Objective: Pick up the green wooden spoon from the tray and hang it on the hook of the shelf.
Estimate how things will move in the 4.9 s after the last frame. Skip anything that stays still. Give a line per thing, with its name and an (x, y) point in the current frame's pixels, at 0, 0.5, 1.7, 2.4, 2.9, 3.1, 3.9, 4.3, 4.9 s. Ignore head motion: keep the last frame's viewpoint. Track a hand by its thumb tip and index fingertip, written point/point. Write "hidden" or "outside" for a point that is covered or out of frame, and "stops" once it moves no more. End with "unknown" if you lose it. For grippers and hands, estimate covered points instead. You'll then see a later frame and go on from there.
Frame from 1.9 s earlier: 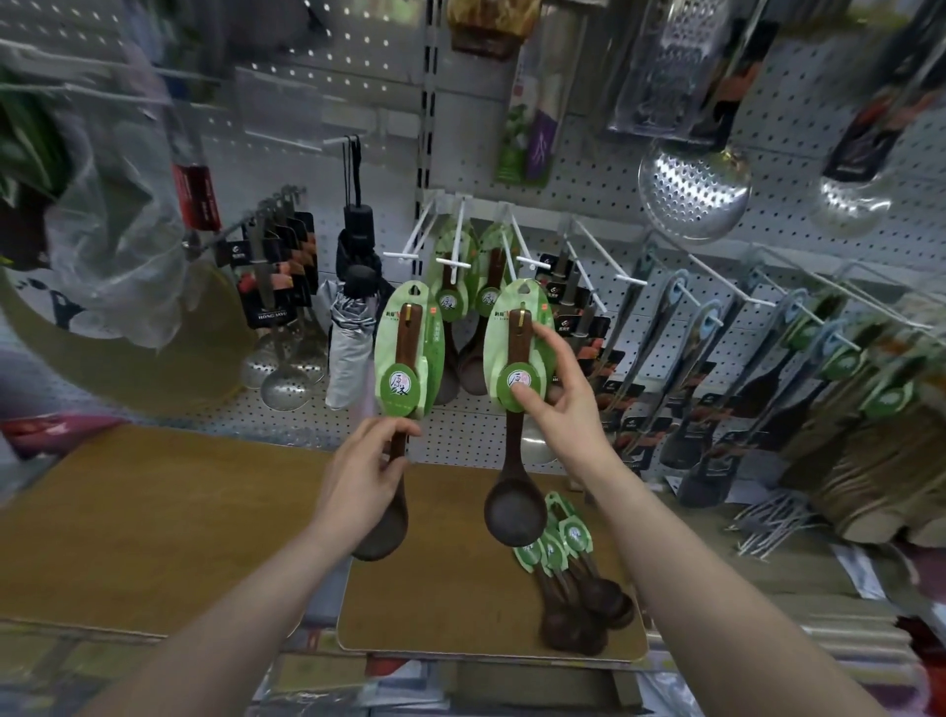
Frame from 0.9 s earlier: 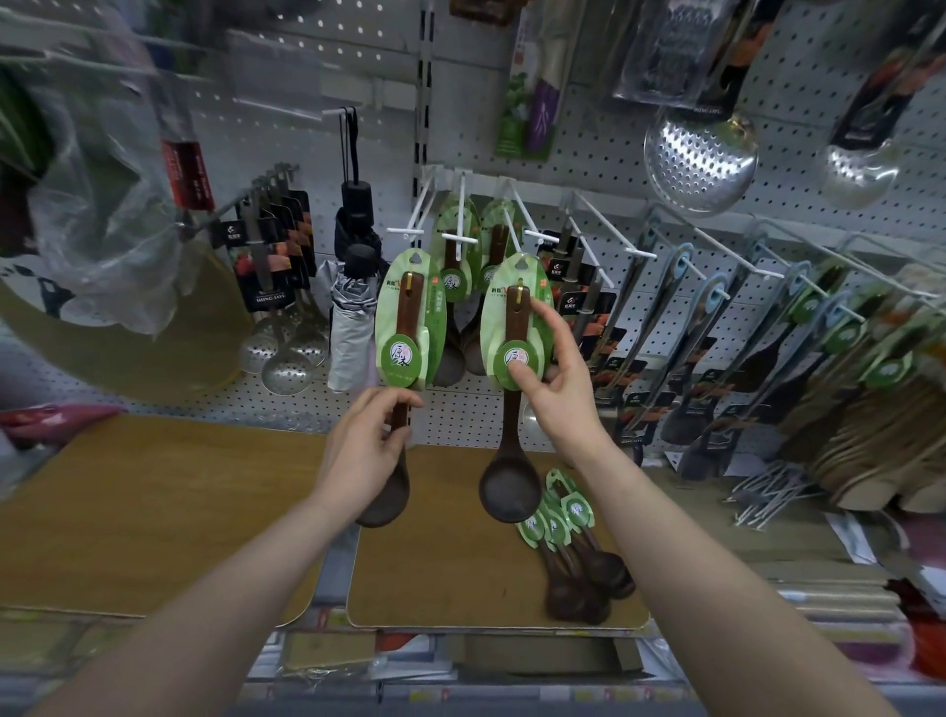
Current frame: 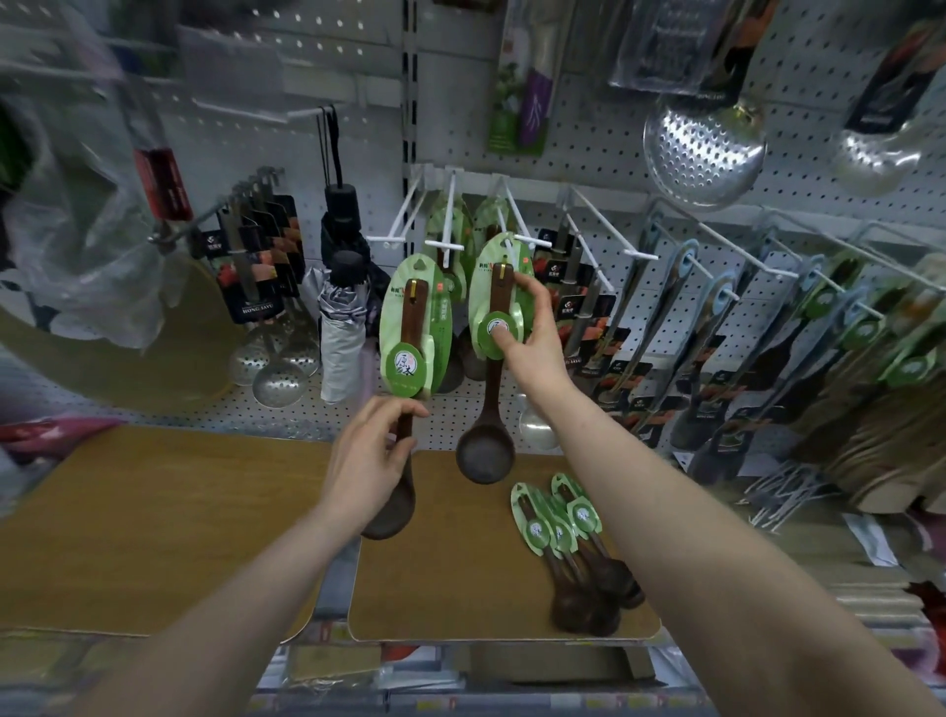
wooden spoon with green card: (494, 359) (497, 333) (489, 318) stops
wooden spoon with green card: (402, 396) (404, 400) (441, 366) (442, 338) (442, 328) stops
wooden spoon with green card: (550, 559) (550, 559) (550, 559) (550, 559) (550, 559) (550, 559) (550, 559) (536, 557) (485, 585)
left hand: (416, 442)/(425, 415) (413, 444)/(424, 420) (443, 428)/(456, 387) (441, 404)/(452, 357) (437, 453)/(444, 407) (440, 502)/(450, 461) (552, 606)/(556, 580) (552, 582)/(548, 568) (493, 601)/(490, 581)
right hand: (495, 329)/(515, 276) (498, 303)/(513, 258) (457, 268)/(460, 235) (460, 265)/(463, 225) (510, 381)/(501, 351) (524, 449)/(513, 421) (617, 577)/(602, 557) (589, 556)/(578, 533) (563, 550)/(541, 522)

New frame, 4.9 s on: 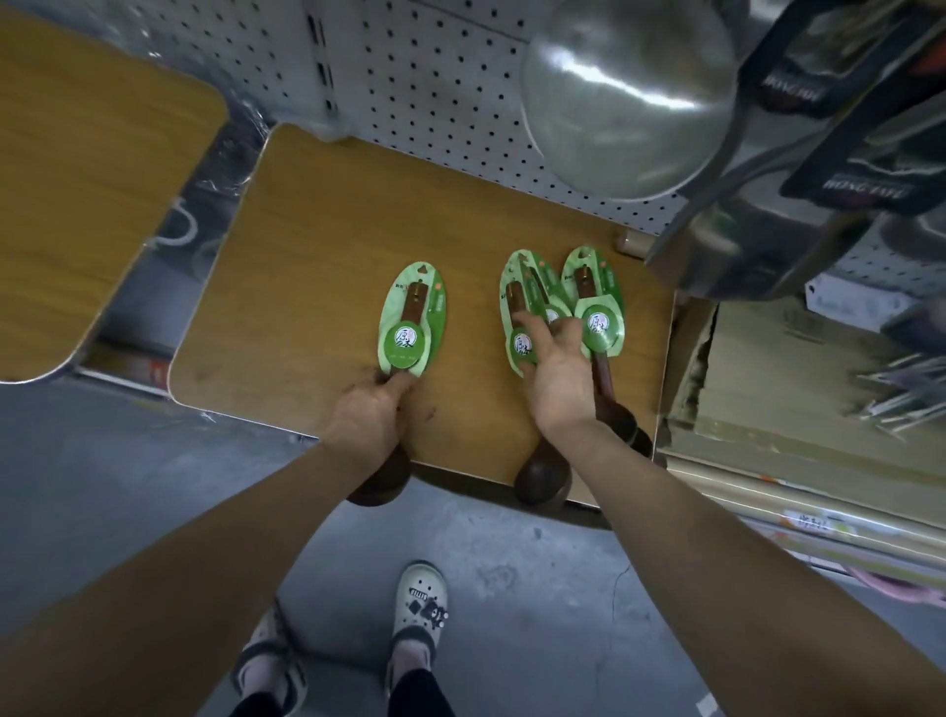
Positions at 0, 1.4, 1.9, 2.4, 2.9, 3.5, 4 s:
wooden spoon with green card: (534, 375) hidden hidden outside outside stops

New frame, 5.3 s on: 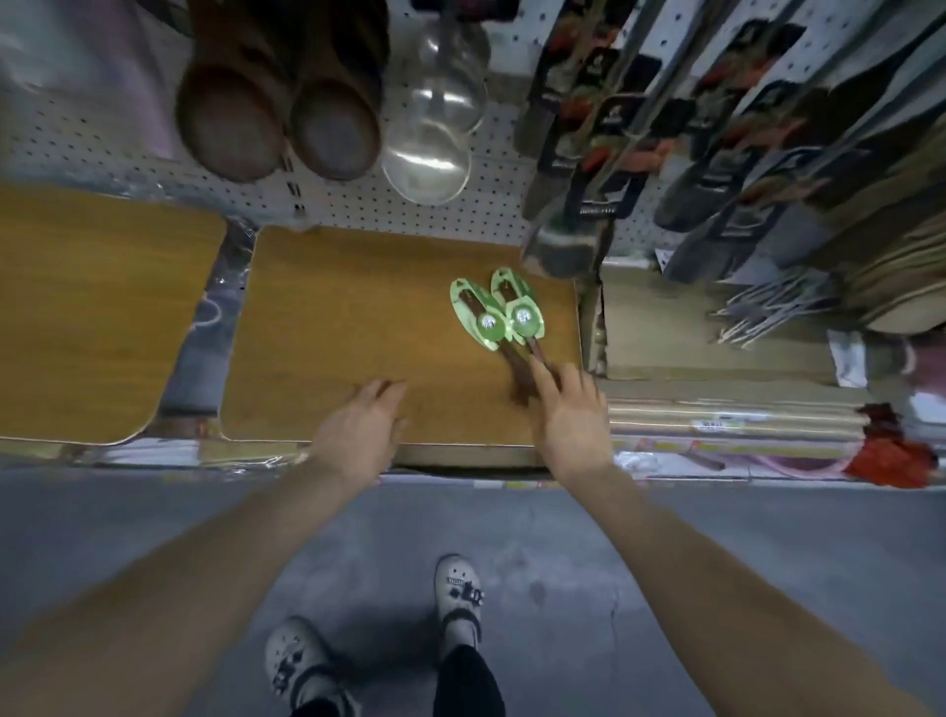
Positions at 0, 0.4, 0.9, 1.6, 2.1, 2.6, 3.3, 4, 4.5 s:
wooden spoon with green card: (501, 343) (501, 343) (474, 356) (374, 404) (288, 438) (93, 361) outside outside outside
wooden spoon with green card: (532, 342) (532, 342) (529, 339) (500, 367) (430, 437) (327, 402) outside outside outside
left hand: (401, 419)/(406, 382) (480, 376)/(508, 340) (489, 375)/(486, 366) (384, 418)/(387, 411) (289, 474)/(312, 437) (100, 434)/(118, 387) outside outside outside
right hand: (539, 400)/(537, 354) (566, 360)/(563, 327) (523, 336)/(521, 304) (504, 364)/(493, 322) (428, 413)/(422, 362) (366, 353)/(333, 248) unknown

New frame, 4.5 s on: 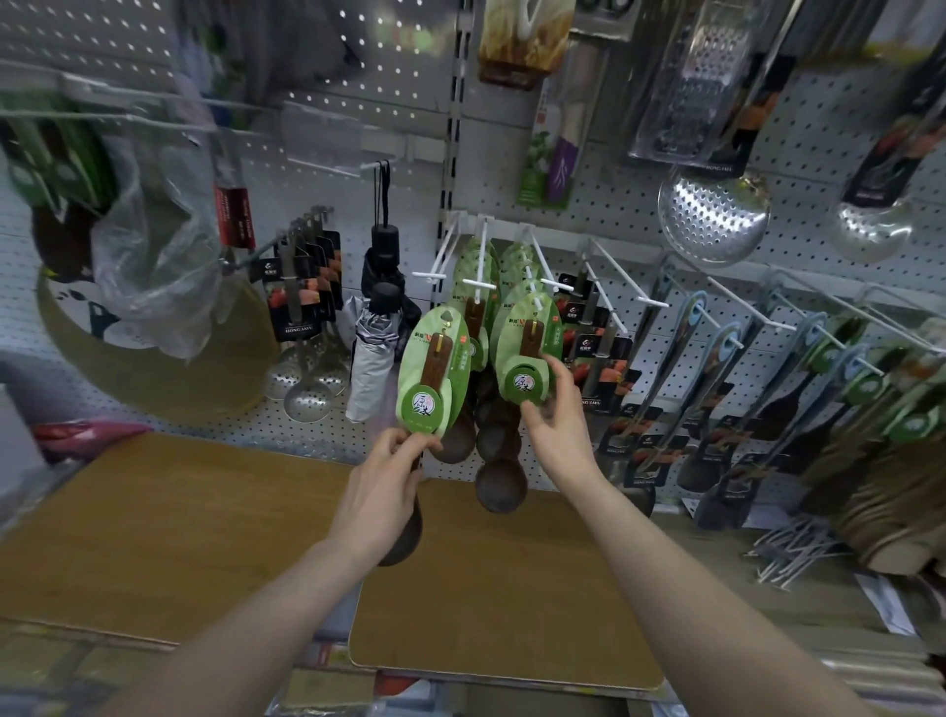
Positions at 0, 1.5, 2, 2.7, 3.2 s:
wooden spoon with green card: (418, 436) (459, 391) stops
left hand: (420, 471)/(437, 446) (442, 399)/(451, 382) (466, 259)/(496, 232) (447, 273)/(493, 277) (462, 296)/(503, 258)
right hand: (525, 402)/(541, 353) (548, 334)/(529, 298) (588, 234)/(564, 227) (534, 284)/(518, 298) (557, 236)/(531, 243)

